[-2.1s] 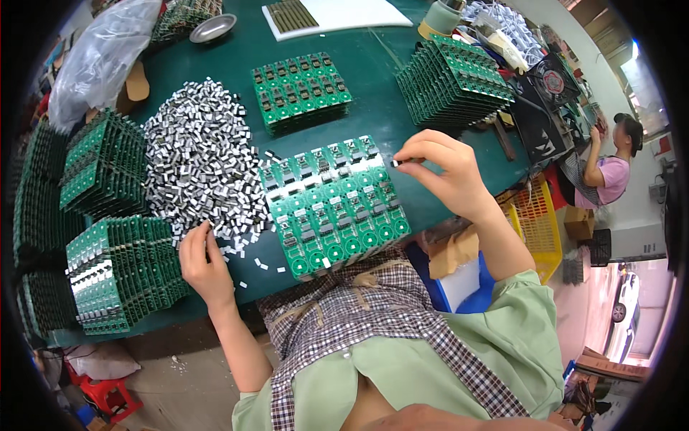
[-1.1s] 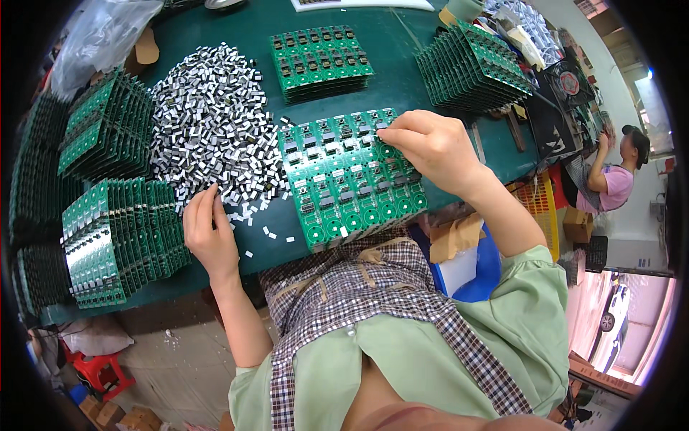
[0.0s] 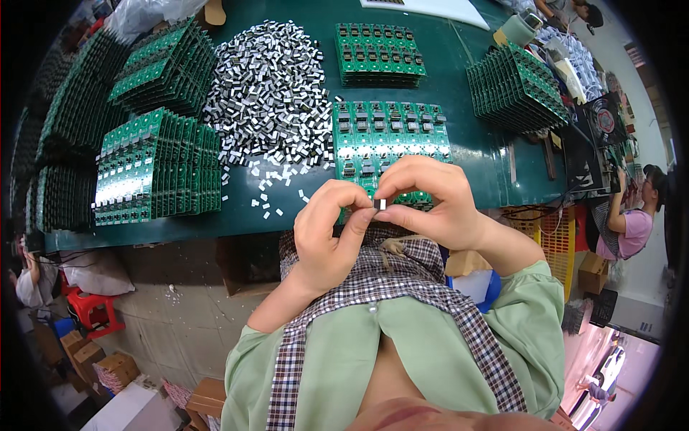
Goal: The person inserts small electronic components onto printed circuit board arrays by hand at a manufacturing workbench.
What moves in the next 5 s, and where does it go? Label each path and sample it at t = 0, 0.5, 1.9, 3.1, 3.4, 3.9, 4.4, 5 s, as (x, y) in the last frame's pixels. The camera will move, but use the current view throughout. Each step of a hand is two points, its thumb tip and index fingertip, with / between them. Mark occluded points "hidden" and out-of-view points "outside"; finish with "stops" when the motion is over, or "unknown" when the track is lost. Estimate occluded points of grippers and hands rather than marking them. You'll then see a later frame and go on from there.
small black-and-white electronic component: (380, 204) (387, 205) (390, 198) (465, 141) (445, 133) (440, 124) (439, 127) (431, 126)
left hand: (374, 206)/(363, 200) (374, 210)/(369, 204) (378, 203)/(379, 183) (289, 159)/(279, 144) (288, 163)/(283, 148) (296, 166)/(291, 153) (298, 172)/(294, 165) (279, 138)/(279, 124)
right hand: (384, 214)/(381, 196) (387, 212)/(385, 194) (391, 207)/(394, 190) (476, 150)/(476, 138) (454, 137)/(455, 129) (447, 133)/(445, 125) (449, 136)/(449, 126) (441, 155)/(441, 147)

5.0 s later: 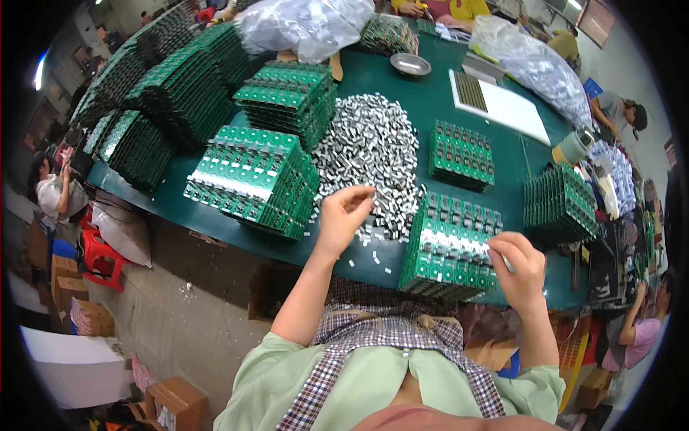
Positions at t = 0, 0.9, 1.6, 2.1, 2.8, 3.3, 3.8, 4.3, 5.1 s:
small black-and-white electronic component: (372, 194) (430, 259) (425, 294) (428, 271) (426, 252) stops
small black-and-white electronic component: hidden hidden hidden hidden (370, 225) (412, 270) (426, 280) (426, 284) (430, 291)
left hand: (368, 202)/(371, 190) (421, 262)/(420, 254) (416, 302)/(416, 290) (411, 278)/(409, 272) (368, 230)/(371, 218) (405, 276)/(406, 246) (416, 285)/(418, 273) (419, 287)/(416, 278) (421, 295)/(421, 283)
right hand: (492, 250)/(493, 244) (429, 266)/(435, 252) (423, 305)/(428, 290) (430, 279)/(433, 265) (439, 265)/(433, 252) (414, 284)/(423, 262) (425, 286)/(431, 270) (422, 294)/(429, 276) (431, 299)/(435, 286)

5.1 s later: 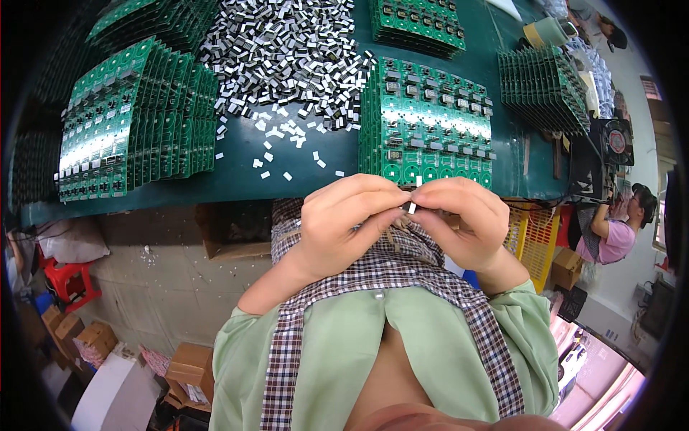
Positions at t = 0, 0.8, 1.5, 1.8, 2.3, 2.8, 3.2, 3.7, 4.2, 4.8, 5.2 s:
small black-and-white electronic component: (410, 207) (406, 183) (421, 151) (415, 154) stops
small black-and-white electronic component: hidden hidden hidden hidden (320, 120) (368, 166) (407, 203) (413, 212) (416, 227) (415, 210) (446, 158)
left hand: (396, 210)/(395, 196) (386, 188)/(394, 171) (326, 129)/(320, 112) (330, 126)/(325, 104) (320, 132)/(323, 110) (357, 172)/(358, 136) (390, 207)/(389, 166) (397, 211)/(395, 200) (408, 228)/(400, 217) (398, 208)/(400, 194) (345, 155)/(347, 136)
right hand: (411, 214)/(416, 200) (411, 190)/(416, 173) (432, 159)/(432, 145) (427, 163)/(425, 150) (432, 168)/(424, 151) (423, 175)/(420, 156) (403, 213)/(403, 193) (410, 212)/(413, 195) (412, 230)/(420, 212) (413, 214)/(422, 203) (446, 169)/(450, 157)

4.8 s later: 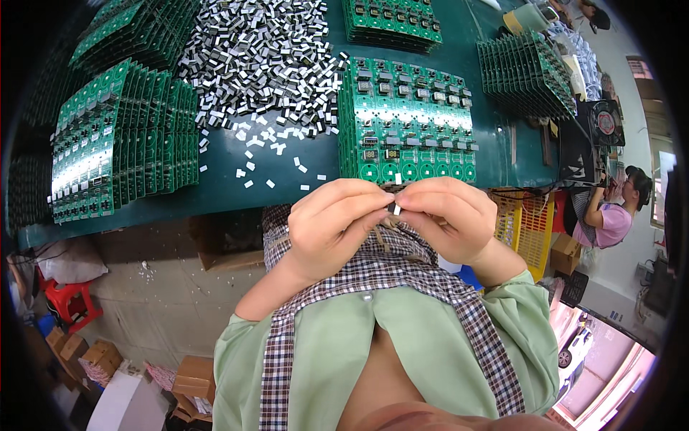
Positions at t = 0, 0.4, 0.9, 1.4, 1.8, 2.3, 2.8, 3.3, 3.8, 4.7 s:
small black-and-white electronic component: (394, 208) (423, 153) (411, 153) (410, 154) (420, 155) stops
small black-and-white electronic component: hidden hidden hidden (321, 137) (391, 198) (402, 206) (400, 210) (412, 216) (410, 207) (413, 200)
left hand: (381, 208)/(380, 194) (325, 159)/(325, 140) (309, 132)/(308, 125) (314, 146)/(313, 134) (384, 208)/(381, 191) (392, 214)/(387, 201) (387, 215)/(386, 204) (394, 217)/(394, 209) (397, 212)/(396, 203) (398, 203)/(400, 192)
right hand: (396, 213)/(403, 200) (427, 164)/(429, 152) (426, 163)/(422, 151) (427, 168)/(419, 153) (394, 216)/(398, 198) (402, 217)/(401, 192) (401, 216)/(401, 196) (402, 222)/(411, 202) (402, 215)/(413, 196) (413, 201)/(424, 194)

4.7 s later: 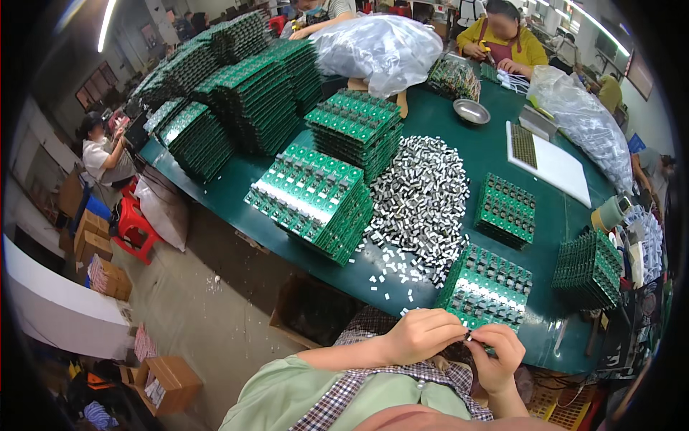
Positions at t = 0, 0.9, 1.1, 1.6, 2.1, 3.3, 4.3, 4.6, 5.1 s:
small black-and-white electronic component: (468, 336) (493, 313) stops
small black-and-white electronic component: hidden hidden hidden (456, 321) (475, 337) (468, 348) stops
left hand: (458, 337)/(463, 328) (418, 271)/(418, 264) (418, 266)/(417, 259) (443, 326)/(445, 317) (454, 344)/(455, 338) (452, 354)/(459, 345) (450, 350)/(460, 343) (451, 348)/(457, 340) (446, 343)/(459, 338)
right hand: (467, 341)/(476, 335) (495, 319)/(497, 311) (493, 320)/(494, 312) (475, 336)/(481, 317) (467, 346)/(473, 332) (462, 357)/(470, 345) stops

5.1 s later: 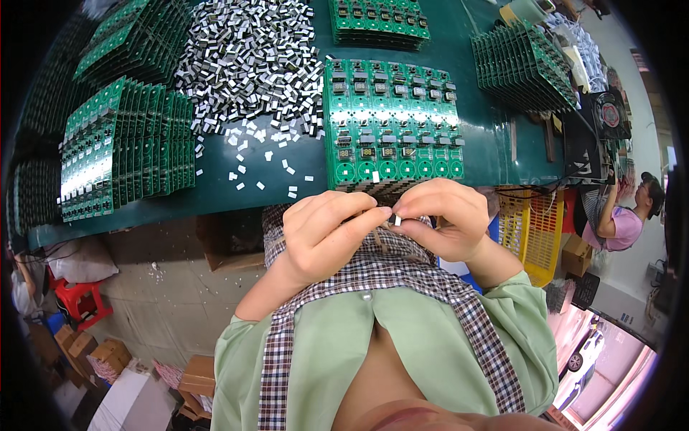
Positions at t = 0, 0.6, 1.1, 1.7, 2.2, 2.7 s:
small black-and-white electronic component: (395, 220) (433, 170) (428, 150) (425, 151) (430, 154) (430, 154)
small black-and-white electronic component: hidden hidden hidden (296, 157) (371, 201) (376, 203)
left hand: (368, 215)/(380, 207) (303, 169)/(305, 164) (280, 134)/(280, 124) (295, 161)/(291, 149) (356, 204)/(356, 192) (364, 206)/(367, 193)
right hand: (394, 226)/(399, 211) (428, 179)/(435, 163) (435, 157)/(436, 147) (437, 160)/(434, 150) (373, 206)/(380, 183) (379, 204)/(387, 193)

